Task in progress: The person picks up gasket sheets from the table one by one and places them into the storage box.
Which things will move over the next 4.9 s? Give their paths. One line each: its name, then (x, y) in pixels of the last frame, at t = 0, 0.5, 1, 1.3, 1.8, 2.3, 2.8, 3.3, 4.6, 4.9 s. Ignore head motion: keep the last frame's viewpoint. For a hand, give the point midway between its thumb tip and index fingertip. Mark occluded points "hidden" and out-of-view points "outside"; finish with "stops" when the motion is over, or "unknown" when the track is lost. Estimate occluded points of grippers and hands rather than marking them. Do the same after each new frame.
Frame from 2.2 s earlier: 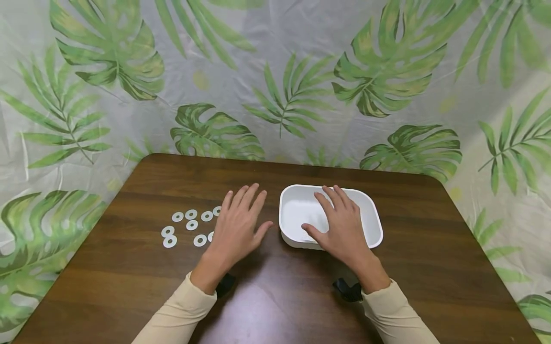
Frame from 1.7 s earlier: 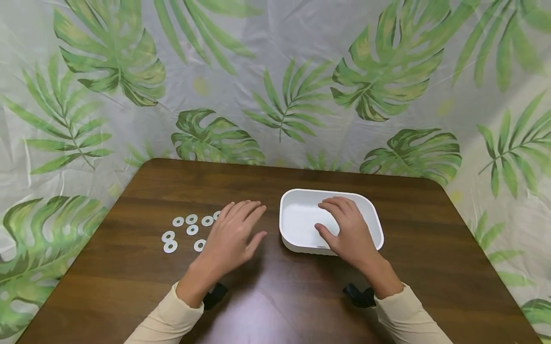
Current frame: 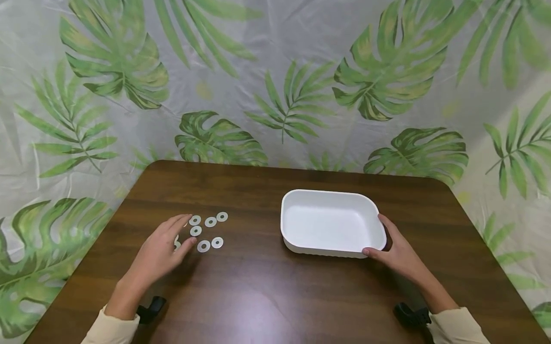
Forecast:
round metal washer: (171, 237) (171, 237) (171, 237) (171, 237) (169, 234) (167, 236) (167, 234) (174, 216) (262, 189) (275, 182)
left hand: (199, 226) (198, 234) (177, 231) (179, 234) (178, 234) (178, 235) (177, 235) (185, 217) (270, 189) (284, 182)

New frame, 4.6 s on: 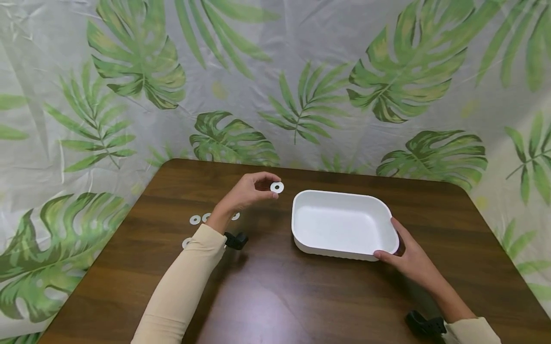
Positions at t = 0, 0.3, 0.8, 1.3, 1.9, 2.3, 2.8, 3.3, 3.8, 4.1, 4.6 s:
round metal washer: (277, 187) (291, 180) (314, 186) (338, 201) (339, 205) (331, 234) stops
left hand: (282, 189) (297, 182) (320, 188) (344, 203) (346, 207) (348, 207) (339, 207) (324, 218) (305, 227) (278, 228) (222, 231)

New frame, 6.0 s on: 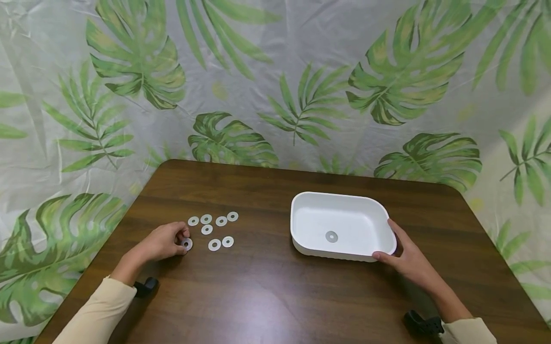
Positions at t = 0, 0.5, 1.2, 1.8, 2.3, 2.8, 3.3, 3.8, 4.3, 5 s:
round metal washer: (186, 244) (184, 241) (183, 243) (183, 243) (185, 236) (198, 222) (232, 195) (258, 180) (291, 184) (331, 201)
left hand: (193, 244) (194, 244) (191, 244) (191, 245) (195, 238) (207, 222) (241, 196) (265, 181) (296, 187) (337, 202)

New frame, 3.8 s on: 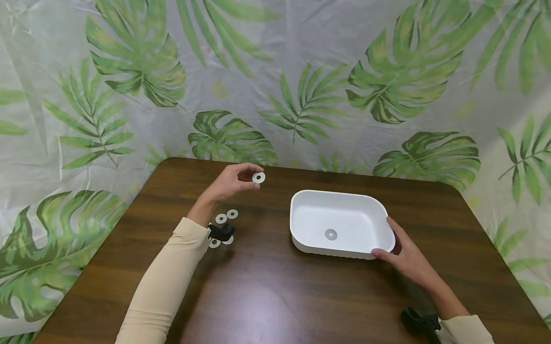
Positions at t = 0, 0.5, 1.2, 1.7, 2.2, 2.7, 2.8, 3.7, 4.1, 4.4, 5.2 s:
round metal washer: (258, 178) (290, 182) (330, 199) (336, 205) (330, 217) (324, 229) stops
left hand: (265, 179) (296, 185) (336, 200) (342, 207) (341, 204) (334, 203) (327, 204) (281, 214) (232, 209) (211, 204) (202, 217)

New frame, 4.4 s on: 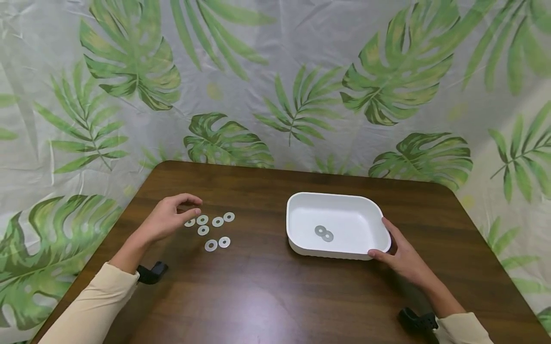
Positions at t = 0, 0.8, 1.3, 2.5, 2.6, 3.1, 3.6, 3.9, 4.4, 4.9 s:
round metal washer: (189, 223) (189, 223) (189, 219) (187, 219) (188, 219) (198, 202) (234, 185) (250, 178) (268, 171) (308, 187)
left hand: (206, 207) (198, 220) (194, 221) (195, 221) (195, 220) (204, 204) (240, 187) (256, 180) (274, 173) (313, 189)

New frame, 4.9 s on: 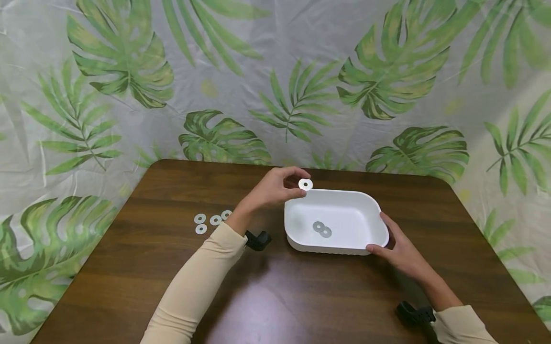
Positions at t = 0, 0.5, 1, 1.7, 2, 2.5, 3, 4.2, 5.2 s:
round metal washer: (306, 184) (323, 196) (328, 198) (316, 241) stops
left hand: (311, 186) (329, 197) (334, 199) (320, 189) (295, 198) (267, 202) (234, 206) (205, 217) (204, 219)

